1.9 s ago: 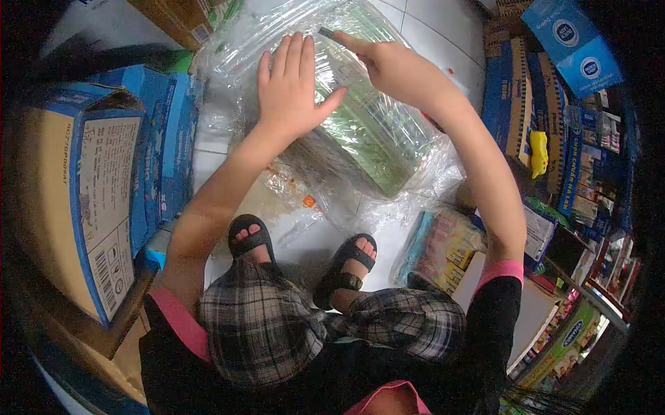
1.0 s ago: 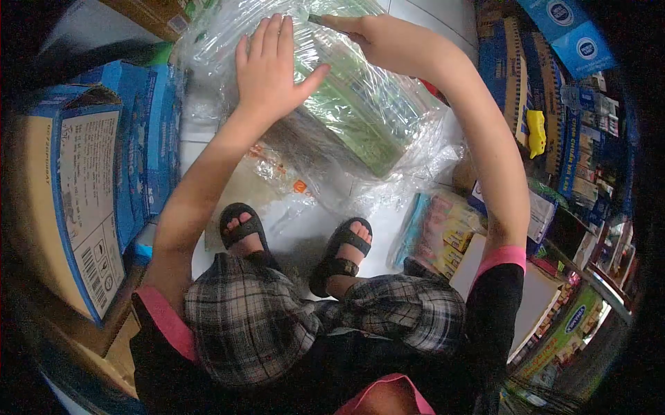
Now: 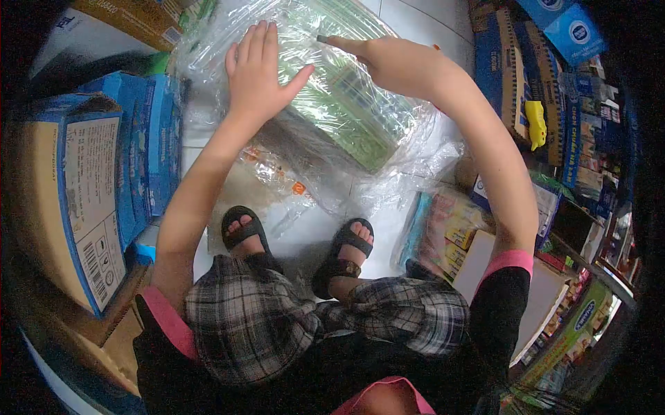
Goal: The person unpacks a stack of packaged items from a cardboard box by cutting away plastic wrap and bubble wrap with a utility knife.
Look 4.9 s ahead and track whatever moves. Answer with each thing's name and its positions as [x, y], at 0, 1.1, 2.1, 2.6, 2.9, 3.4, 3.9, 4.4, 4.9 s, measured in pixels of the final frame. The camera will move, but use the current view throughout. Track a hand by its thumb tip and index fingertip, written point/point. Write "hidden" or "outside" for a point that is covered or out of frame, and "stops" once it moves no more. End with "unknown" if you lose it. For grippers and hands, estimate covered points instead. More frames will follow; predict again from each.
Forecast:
red utility knife: [387, 63] [421, 99] [446, 138] [460, 156] [466, 164] [468, 170] [450, 182] [433, 176] [438, 212]
right hand: [381, 65]/[329, 40] [412, 102]/[372, 74] [451, 139]/[409, 104] [459, 158]/[423, 123] [465, 169]/[432, 134] [468, 174]/[438, 142] [448, 185]/[426, 161] [421, 174]/[418, 171] [436, 215]/[427, 201]

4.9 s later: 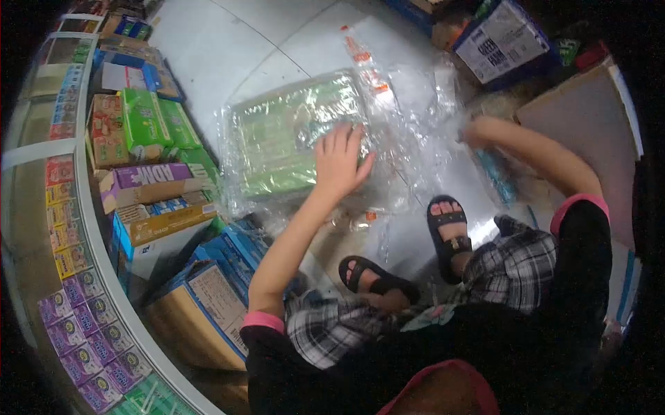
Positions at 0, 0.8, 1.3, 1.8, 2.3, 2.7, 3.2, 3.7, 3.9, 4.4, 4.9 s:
red utility knife: [476, 135] [427, 101] [431, 104] [428, 100] [419, 120] [400, 142] [392, 137] [383, 138] [392, 141] [378, 135] [389, 133]
left hand: [370, 152]/[361, 124] [378, 161]/[377, 142] [387, 137]/[380, 136] [371, 136]/[371, 137] [379, 144]/[373, 146] [376, 146]/[372, 147] [368, 150]/[367, 148] [372, 157]/[370, 156] [370, 162]/[366, 160] [370, 171]/[370, 170] [368, 174]/[368, 169]
right hand: [474, 140]/[461, 135] [403, 97]/[407, 99] [410, 104]/[410, 98] [411, 108]/[413, 98] [413, 111]/[408, 121] [392, 128]/[394, 147] [385, 133]/[384, 139] [378, 136]/[376, 138] [381, 137]/[377, 137] [373, 134]/[373, 138] [387, 126]/[383, 138]

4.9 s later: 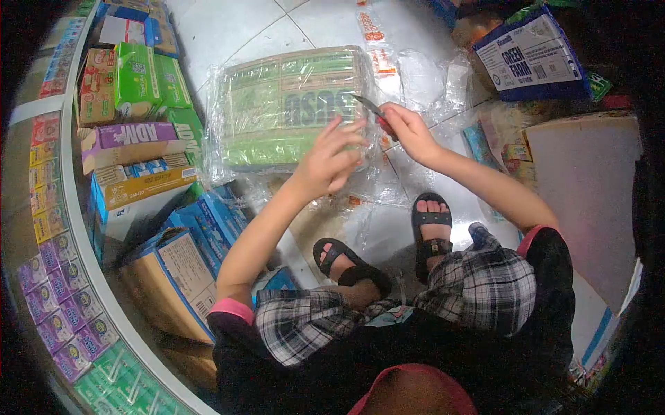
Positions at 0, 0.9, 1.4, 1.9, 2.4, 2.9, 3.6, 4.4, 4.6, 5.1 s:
red utility knife: [387, 120] [391, 123] [390, 127] [378, 120] [389, 102] [421, 151] [406, 139] [365, 137] [356, 139] [356, 140]
clear plastic wrap: [294, 116] [274, 119] [281, 122] [286, 120] [284, 125] [287, 123] [284, 122] [264, 128] [259, 131] [258, 129]
left hand: [356, 161]/[356, 156] [356, 175]/[356, 168] [349, 193]/[354, 187] [345, 133]/[326, 118] [324, 124]/[321, 125] [327, 128]/[326, 131] [326, 135]/[323, 137] [327, 142]/[326, 139] [324, 135]/[322, 137] [324, 136]/[323, 136]
right hand: [386, 113]/[380, 124] [367, 122]/[371, 120] [362, 122]/[374, 118] [367, 113]/[371, 117] [382, 97]/[386, 108] [386, 128]/[399, 133] [391, 143]/[385, 130] [346, 143]/[347, 129] [345, 147]/[350, 133] [347, 147]/[353, 134]

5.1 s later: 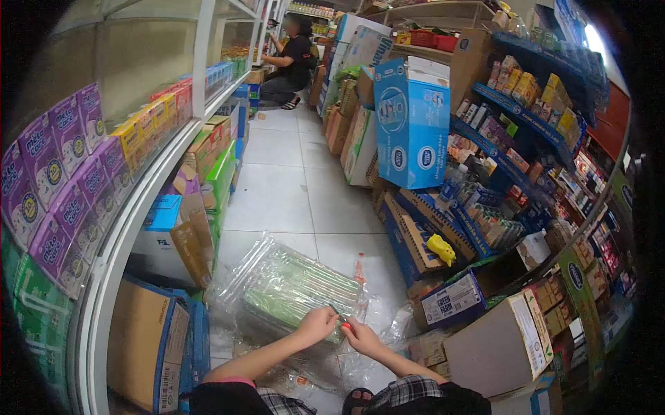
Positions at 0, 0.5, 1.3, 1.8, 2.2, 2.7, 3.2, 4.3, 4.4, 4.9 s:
red utility knife: [348, 328] [349, 328] [358, 316] [364, 314] [359, 295] [363, 330] [341, 321] [336, 319] [351, 314] [352, 323]
left hand: [339, 317]/[333, 317] [340, 319]/[333, 320] [320, 317]/[314, 316] [314, 308]/[312, 305] [314, 317]/[315, 317] [314, 319]/[308, 322] [317, 318]/[311, 324] [319, 320]/[313, 323] [316, 325]/[309, 328] [312, 324]/[306, 328]
right hand: [343, 329]/[346, 325] [345, 330]/[347, 324] [353, 318]/[354, 318] [355, 315]/[354, 311] [349, 285]/[349, 295] [342, 325]/[352, 329] [324, 316]/[331, 318] [336, 315]/[337, 319] [348, 306]/[345, 311] [336, 318]/[346, 323]

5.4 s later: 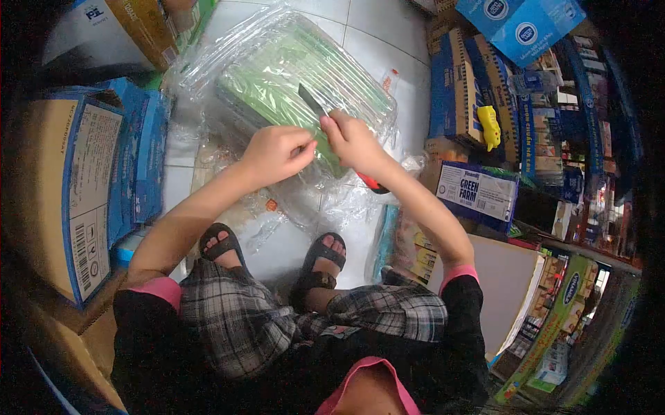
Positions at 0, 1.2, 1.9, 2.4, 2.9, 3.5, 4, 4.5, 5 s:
red utility knife: [342, 139] [490, 61] [345, 127] [302, 100] [473, 32] [287, 90] [276, 94] outside [354, 91]
clear plastic wrap: [295, 104] [282, 95] [286, 104] [280, 100] [272, 90] [283, 96] [312, 79] [328, 97] [299, 95]
left hand: [312, 146]/[297, 149] [291, 168]/[277, 171] [274, 101]/[252, 101] [271, 104]/[257, 113] [259, 109]/[244, 122] [241, 120]/[230, 135] [236, 69]/[224, 73] [276, 92]/[244, 76] [240, 77]/[235, 74]
right hand: [323, 119]/[328, 132] [521, 51]/[491, 31] [321, 109]/[331, 119] [276, 86]/[289, 97] [494, 17]/[453, 10] [252, 67]/[267, 86] [249, 73]/[251, 86] unknown

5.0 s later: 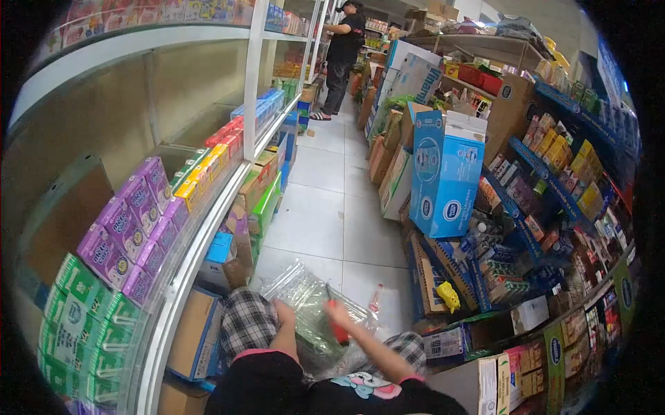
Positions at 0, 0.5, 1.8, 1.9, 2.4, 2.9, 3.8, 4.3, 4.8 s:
red utility knife: [337, 315] [332, 321] [335, 318] [337, 316] [338, 321] [303, 323] [328, 293] [335, 304] [387, 272]
clear plastic wrap: [317, 314] [314, 316] [311, 317] [308, 315] [301, 319] [299, 321] [299, 321] [304, 323] [312, 321]
left hand: [280, 304]/[277, 301] [279, 304]/[273, 302] [272, 302]/[270, 303] [281, 300]/[272, 301] [281, 304]/[270, 301] [271, 304]/[266, 304] [268, 308]/[265, 312] [247, 309]/[251, 316] [259, 319]/[258, 320]
right hand: [323, 300]/[332, 302] [324, 312]/[330, 309] [327, 309]/[329, 309] [327, 309]/[329, 310] [328, 311]/[331, 311] [291, 311]/[295, 314] [327, 275]/[326, 276] [330, 306]/[331, 300] [380, 269]/[386, 268]

